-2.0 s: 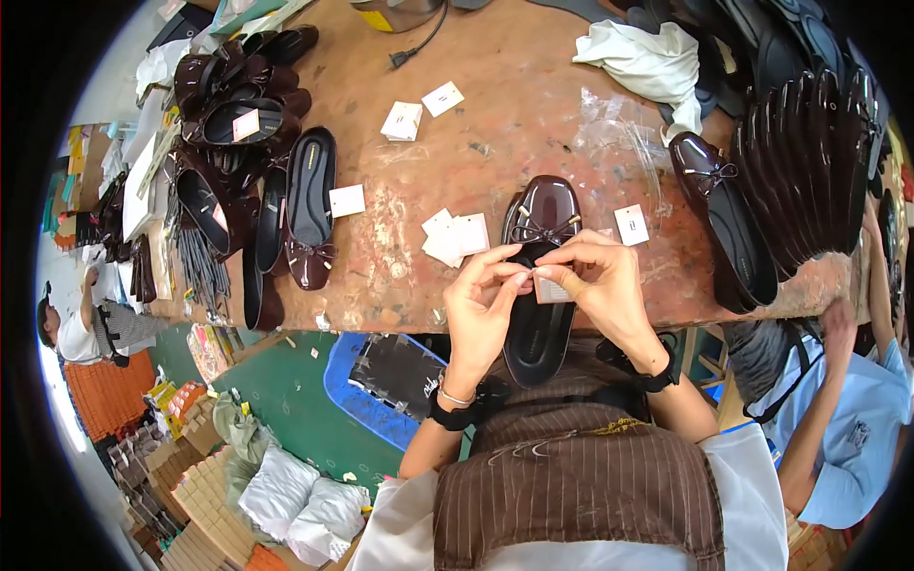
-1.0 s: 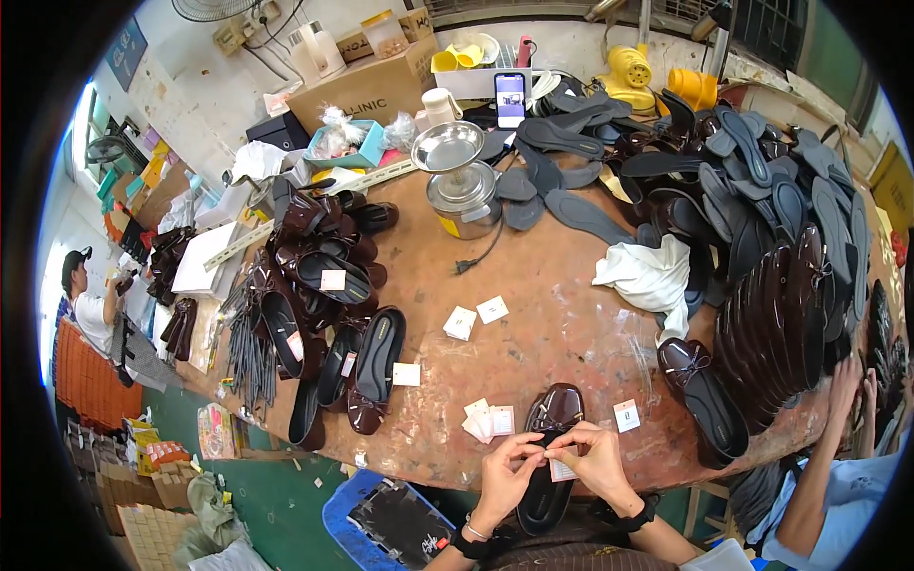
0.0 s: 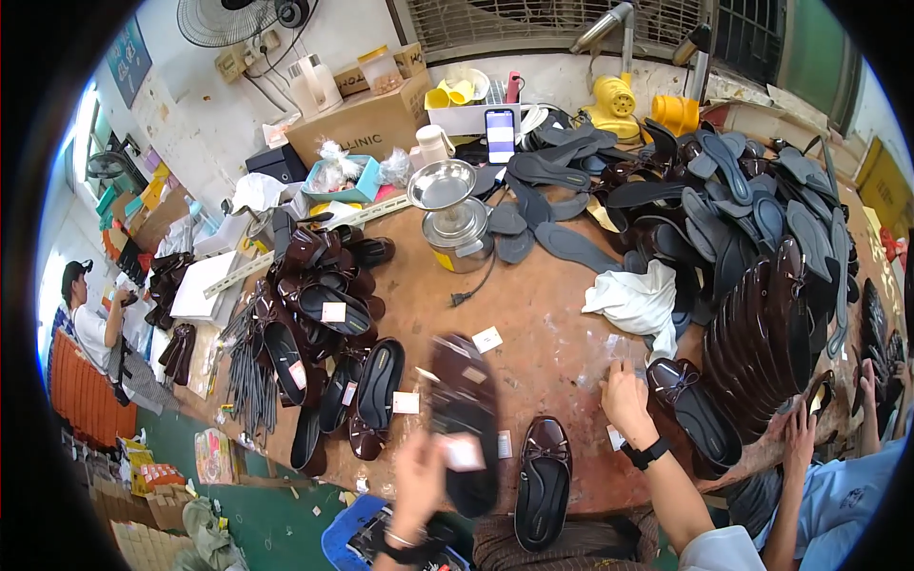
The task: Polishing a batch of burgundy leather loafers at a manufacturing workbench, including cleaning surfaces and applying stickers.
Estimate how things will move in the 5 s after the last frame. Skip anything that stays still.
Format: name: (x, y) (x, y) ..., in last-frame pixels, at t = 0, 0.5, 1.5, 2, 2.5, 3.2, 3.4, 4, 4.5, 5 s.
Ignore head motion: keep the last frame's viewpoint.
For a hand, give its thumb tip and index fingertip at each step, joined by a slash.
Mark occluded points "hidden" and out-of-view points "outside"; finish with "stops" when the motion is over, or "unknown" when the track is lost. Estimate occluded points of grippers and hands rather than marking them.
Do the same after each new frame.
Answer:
burgundy loafer with bow: (464, 421) (277, 316) stops
white paper hang tag: (463, 453) (268, 316) stops
white paper hang tag: hidden hidden (462, 452) (457, 456) (472, 455) (465, 444) (484, 451) (535, 461) stops
left hand: (437, 445)/(428, 456) (262, 326)/(263, 330) (479, 457)/(460, 440) (459, 455)/(455, 442) (465, 450)/(463, 452) (463, 445)/(460, 437) (484, 450)/(485, 443) (529, 458)/(532, 450) (529, 464)/(526, 458) (526, 469)/(520, 459)
right hand: (605, 384)/(615, 370) (610, 377)/(612, 371) (615, 431)/(619, 426) (599, 442)/(605, 438) (588, 447)/(594, 445) (580, 451)/(587, 449) (562, 457)/(568, 453) (546, 461)/(554, 456) stops

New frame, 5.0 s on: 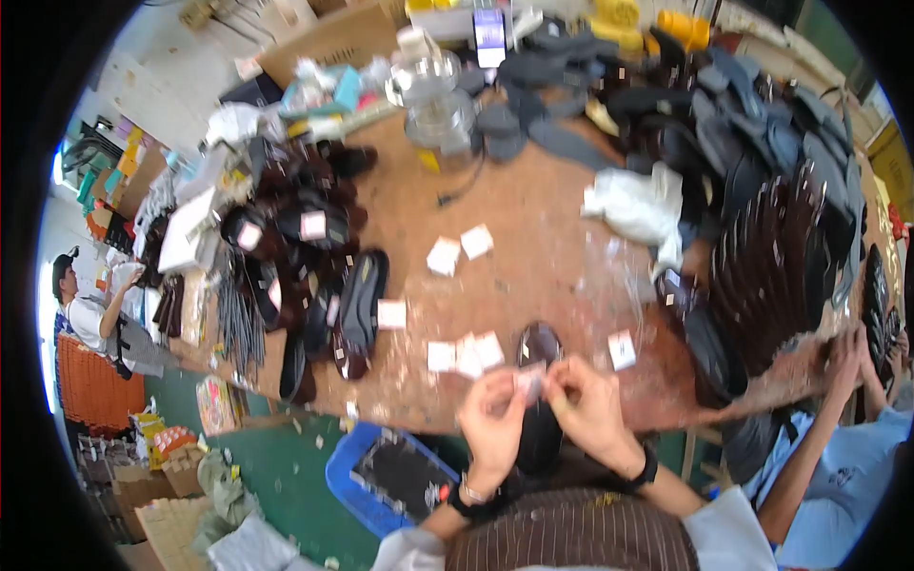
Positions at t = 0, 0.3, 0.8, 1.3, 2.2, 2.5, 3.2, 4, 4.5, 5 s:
white paper hang tag: (530, 381) (531, 386) (528, 410) hidden hidden hidden hidden (544, 408) (525, 401) (525, 402)
left hand: (521, 385)/(514, 374) (525, 393)/(514, 378) (519, 424)/(524, 423) (516, 406)/(519, 389) (512, 403)/(512, 385) (514, 402)/(516, 391) (520, 400)/(514, 398) (520, 397)/(523, 383) stops
right hand: (547, 380)/(553, 378) (545, 386)/(551, 383) (543, 422)/(539, 414) (599, 361)/(595, 362) (530, 399)/(532, 395) (526, 398)/(532, 396) (533, 399)/(535, 397) (539, 391)/(538, 387) (531, 397)/(538, 390) (531, 396)/(534, 391)

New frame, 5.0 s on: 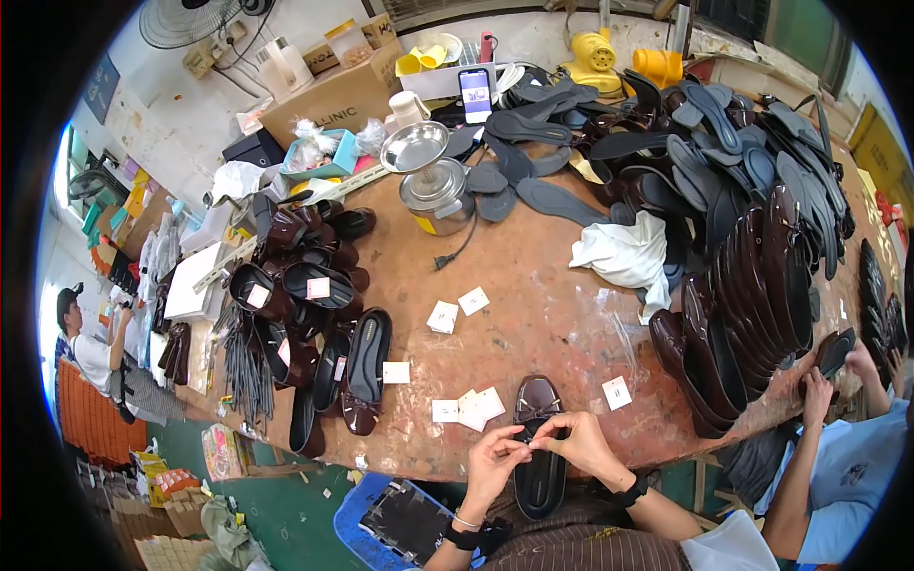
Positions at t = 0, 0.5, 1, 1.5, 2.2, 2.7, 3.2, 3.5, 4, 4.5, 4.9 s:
burgundy loafer with bow: (538, 445) (538, 445) (357, 363) (225, 300) (236, 303) stops
white paper hang tag: (526, 448) (438, 407) (346, 353) (291, 327) (231, 294) stops
white polishing cloth: (626, 253) (626, 253) (626, 253) (626, 253) (626, 253) (626, 253) (620, 253) (632, 184) (608, 222) (523, 403) (538, 413)
stack of five burgundy loafers: (771, 283) (771, 283) (771, 283) (770, 272) (767, 255) (396, 366) (440, 464) (494, 450) (535, 442) (539, 494) (539, 494)
left hand: (525, 448)/(521, 427) (513, 444)/(496, 423) (330, 393)/(314, 373) (210, 315)/(205, 313) (360, 361)/(307, 333) (442, 439)/(457, 391) (452, 510)/(405, 466) (496, 501)/(442, 442) (551, 471)/(486, 407) (442, 366)/(515, 334) (545, 424)/(502, 376)
right hand: (532, 443)/(535, 437) (532, 449)/(536, 437) (750, 398)/(776, 379) (745, 357)/(795, 326) (776, 344)/(816, 336) (577, 435)/(561, 385) (635, 243)/(642, 233) (658, 155)/(647, 137) (712, 168)/(668, 104) (598, 436)/(542, 431) (593, 417)/(571, 329)

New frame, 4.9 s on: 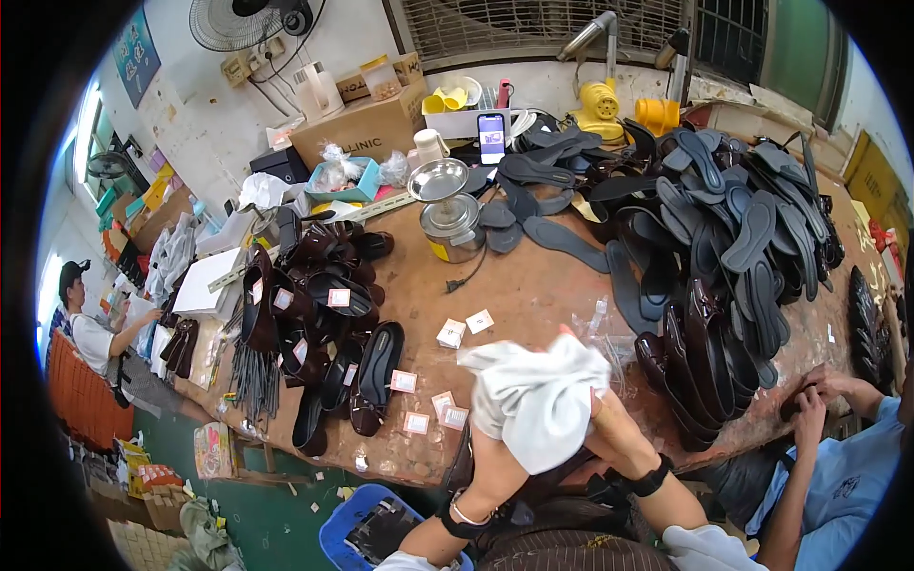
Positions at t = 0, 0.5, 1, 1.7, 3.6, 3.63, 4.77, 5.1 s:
white polishing cloth: (536, 397) (518, 438) (528, 454) (429, 188) (498, 376) (492, 388) (623, 388) (601, 404)
stack of five burgundy loafers: (536, 474) (536, 474) (536, 474) (534, 435) (520, 455) (518, 457) (534, 447) (532, 446)
left hand: (541, 408)/(506, 365) (476, 412)/(512, 404) (515, 446)/(538, 431) (538, 490)/(464, 433) (414, 453)/(473, 440) (414, 451)/(473, 440) (461, 447)/(470, 436) (454, 446)/(463, 436)
right hand: (581, 397)/(565, 335) (527, 440)/(523, 400) (526, 447)/(512, 425) (447, 187)/(434, 180) (512, 428)/(502, 410) (506, 428)/(497, 412) (616, 417)/(617, 404) (588, 424)/(595, 414)

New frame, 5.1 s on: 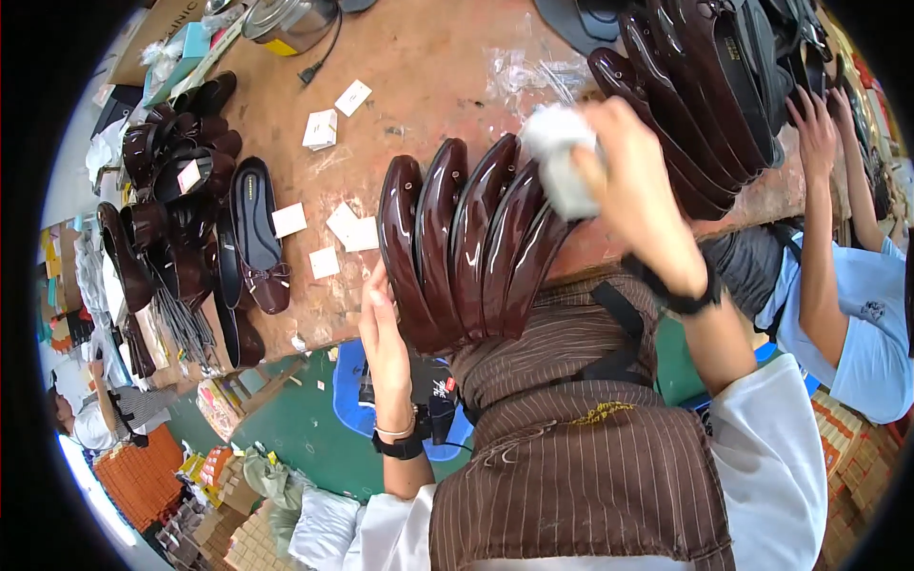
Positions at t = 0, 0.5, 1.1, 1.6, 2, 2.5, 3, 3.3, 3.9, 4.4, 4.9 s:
white polishing cloth: (561, 157) (480, 147) (548, 273) (678, 139) (473, 338) (443, 305) (461, 370) (458, 228) (551, 213) (542, 159) (529, 170)
stack of five burgundy loafers: (471, 246) (467, 253) (483, 223) (404, 229) (466, 247) (467, 276) (455, 270) (453, 301) (460, 295) (457, 266) hidden
left hand: (365, 283)/(382, 257) (362, 285)/(384, 258) (544, 308)/(421, 245) (420, 289)/(370, 251) (464, 319)/(469, 283) (486, 324)/(481, 285) (492, 326)/(484, 285) (495, 324)/(484, 282) (494, 332)/(470, 287) (497, 335)/(455, 291) unknown
right hand: (549, 192)/(556, 173) (496, 205)/(504, 190) (568, 256)/(559, 229) (744, 187)/(672, 130) (527, 351)/(485, 348) (478, 283)/(427, 304) (488, 364)/(455, 369) (492, 261)/(437, 257) (563, 267)/(523, 262) (562, 190)/(519, 164) (570, 199)/(508, 168)

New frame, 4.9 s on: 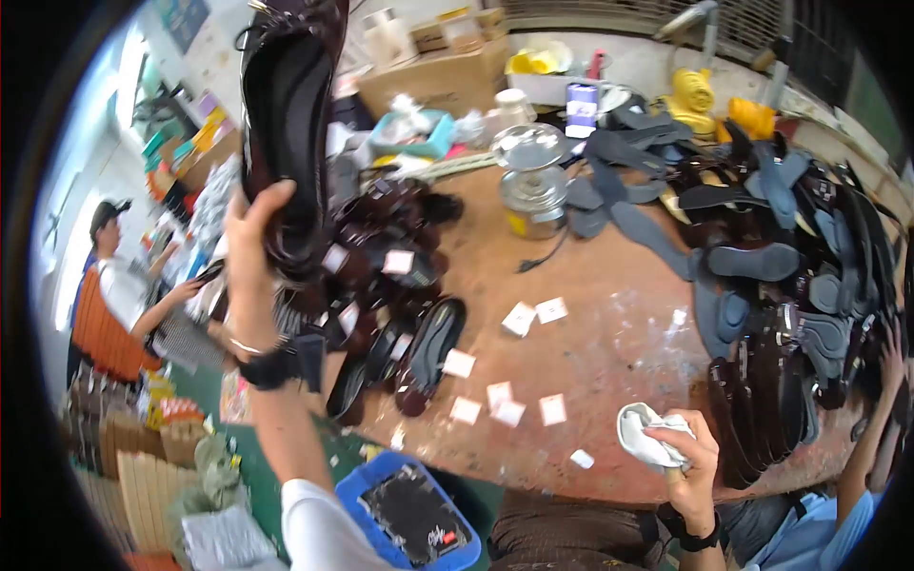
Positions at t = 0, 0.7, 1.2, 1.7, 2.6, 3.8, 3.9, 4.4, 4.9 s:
white polishing cloth: (650, 435) (708, 473) (750, 474) (739, 486) (735, 484) (771, 474) (766, 472) (758, 484) (770, 478)
stack of five burgundy loafers: (293, 121) (360, 201) stops
small stack of burgundy loafers: (743, 414) (743, 414) (754, 392) (750, 388) (756, 389) (748, 385) (742, 384) (751, 388) (633, 243)
nested stack of burgundy loafers: hidden hidden hidden hidden (799, 407) (792, 375) (789, 373) (800, 388) (798, 353)
left hand: (299, 219)/(270, 186) (367, 203)/(350, 188) (755, 425)/(748, 437) (750, 428)/(742, 430) (756, 406)/(736, 381) (735, 501)/(760, 461) (735, 494)/(759, 457) (752, 471)/(754, 435) (640, 348)/(619, 310)
right hand: (661, 458)/(642, 433) (713, 501)/(728, 458) (750, 486)/(770, 453) (740, 483)/(761, 474) (731, 489)/(750, 467) (767, 466)/(803, 426) (765, 456)/(801, 426) (769, 462)/(793, 450) (780, 461)/(815, 446)

